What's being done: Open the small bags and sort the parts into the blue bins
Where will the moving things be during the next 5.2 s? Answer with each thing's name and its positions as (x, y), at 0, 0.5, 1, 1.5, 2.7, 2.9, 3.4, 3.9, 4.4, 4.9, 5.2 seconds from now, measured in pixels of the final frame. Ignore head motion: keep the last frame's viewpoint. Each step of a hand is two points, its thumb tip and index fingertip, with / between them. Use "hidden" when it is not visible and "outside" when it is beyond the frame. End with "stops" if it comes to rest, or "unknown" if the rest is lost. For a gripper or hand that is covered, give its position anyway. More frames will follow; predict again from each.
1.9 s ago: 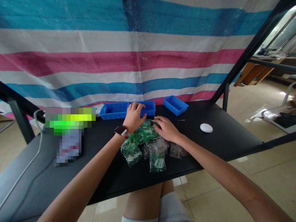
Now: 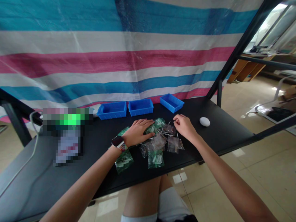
blue plastic bin: (172, 103) (172, 103) (172, 103) (172, 103) (172, 104) (171, 103) (165, 104) (164, 103) (163, 104) stops
left hand: (154, 134)/(155, 122) (152, 137)/(151, 121) (153, 161)/(159, 134) (140, 142)/(142, 125) (133, 117)/(135, 118) (136, 118)/(138, 117) (142, 121)/(143, 113) (143, 122)/(145, 114) (144, 124)/(146, 122) (134, 118)/(137, 119) (136, 119)/(139, 120)
right hand: (175, 122)/(172, 122) (169, 125)/(167, 120) (165, 148)/(158, 122) (165, 139)/(163, 118) (179, 104)/(183, 103) (178, 104)/(183, 100) (174, 100)/(173, 100) (173, 100)/(173, 100) (169, 102)/(171, 95) (145, 123)/(144, 125) (144, 126)/(143, 128)

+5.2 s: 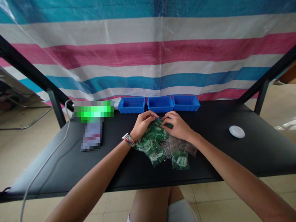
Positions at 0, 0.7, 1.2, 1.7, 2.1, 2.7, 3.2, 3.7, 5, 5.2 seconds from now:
left hand: (155, 117)/(158, 119) (156, 117)/(157, 118) (163, 121)/(160, 119) (160, 118)/(157, 119) (161, 118)/(153, 122) (161, 117)/(155, 122) (163, 120)/(159, 121) (164, 123)/(159, 122) (160, 117)/(157, 117) (160, 117)/(156, 118)
right hand: (163, 126)/(162, 128) (160, 128)/(157, 127) (167, 114)/(164, 116) (164, 117)/(164, 118) (164, 115)/(165, 120) (164, 116)/(165, 116) (163, 118)/(163, 117) (164, 118)/(164, 116) (165, 117)/(163, 115) (165, 118)/(163, 119)

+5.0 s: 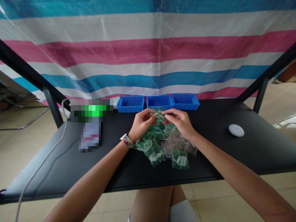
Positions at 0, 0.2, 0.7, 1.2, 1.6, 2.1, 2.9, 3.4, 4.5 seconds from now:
small green parts bag: (159, 117) (158, 116) (179, 96) (184, 102) stops
small green parts bag: hidden hidden hidden (172, 124) (173, 122) (168, 113) (161, 116) (161, 115) (163, 112)
left hand: (160, 116)/(156, 117) (159, 116)/(156, 117) (155, 113)/(157, 111) (154, 113)/(155, 113) (155, 113)/(155, 114) (161, 117)/(161, 115) (163, 119)/(157, 119) (163, 118)/(156, 121) (165, 121)/(158, 121)
right hand: (164, 116)/(162, 114) (164, 117)/(162, 118) (180, 105)/(178, 98) (174, 114)/(171, 113) (175, 118)/(173, 112) (172, 110)/(171, 106) (164, 116)/(167, 117) (162, 118)/(165, 120) (162, 119)/(164, 120)

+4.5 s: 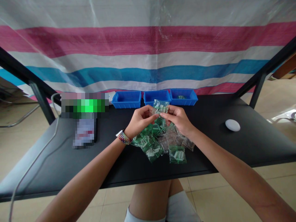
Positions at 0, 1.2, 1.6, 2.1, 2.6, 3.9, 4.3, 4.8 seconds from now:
small green parts bag: (161, 107) (159, 106) (160, 107) (184, 93) (184, 98) stops
small green parts bag: hidden hidden hidden hidden (160, 118) (159, 111) stops
left hand: (163, 117)/(156, 116) (157, 110)/(153, 112) (159, 112)/(155, 114) (155, 109)/(155, 109) (154, 110)/(155, 110) (158, 113)/(156, 106) (158, 112)/(153, 110) (160, 113)/(154, 112)
right hand: (159, 114)/(162, 116) (163, 110)/(163, 101) (162, 109)/(164, 109) (183, 97)/(185, 95) (160, 117)/(157, 117) (164, 108)/(163, 109) (160, 112)/(162, 109) (161, 111)/(164, 112)

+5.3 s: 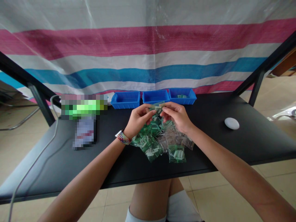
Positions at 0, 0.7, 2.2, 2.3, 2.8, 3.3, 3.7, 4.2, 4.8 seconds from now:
small green parts bag: (157, 108) (157, 105) (182, 96) stops
small green parts bag: hidden hidden (164, 122) (165, 122) (161, 112) (157, 111) (157, 112) (153, 110) (157, 108)
left hand: (157, 112)/(155, 110) (156, 110)/(153, 108) (151, 109)/(152, 109) (151, 109)/(152, 109) (156, 110)/(155, 112) (155, 110)/(151, 114) (155, 110)/(149, 117) (149, 104)/(151, 117) (154, 110)/(153, 114)
right hand: (162, 108)/(160, 108) (164, 107)/(164, 103) (167, 123)/(165, 122) (166, 123)/(163, 120) (164, 107)/(162, 103) (160, 111)/(162, 109) (159, 111)/(163, 111) (160, 112)/(159, 114) (161, 110)/(161, 109)

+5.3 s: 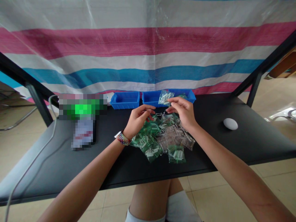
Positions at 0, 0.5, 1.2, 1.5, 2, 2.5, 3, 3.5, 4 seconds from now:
small green parts bag: (166, 97) (180, 96) stops
small green parts bag: (170, 118) (170, 118) (170, 118) (170, 118) (175, 113) (163, 112) (158, 110) stops
left hand: (153, 110)/(156, 109) (151, 111)/(152, 110) (151, 112)/(153, 112) (152, 113)/(153, 113) (151, 113)/(153, 113) (160, 114)/(158, 113) (158, 111)/(153, 113) (156, 112)/(154, 110) (156, 113)/(151, 102)
right hand: (170, 102)/(167, 102) (177, 105)/(175, 107) (174, 117)/(172, 115) (174, 117)/(171, 115) (175, 107)/(172, 101) (169, 105)/(168, 101) (160, 111)/(164, 110) (163, 108)/(163, 107) (160, 111)/(163, 108)

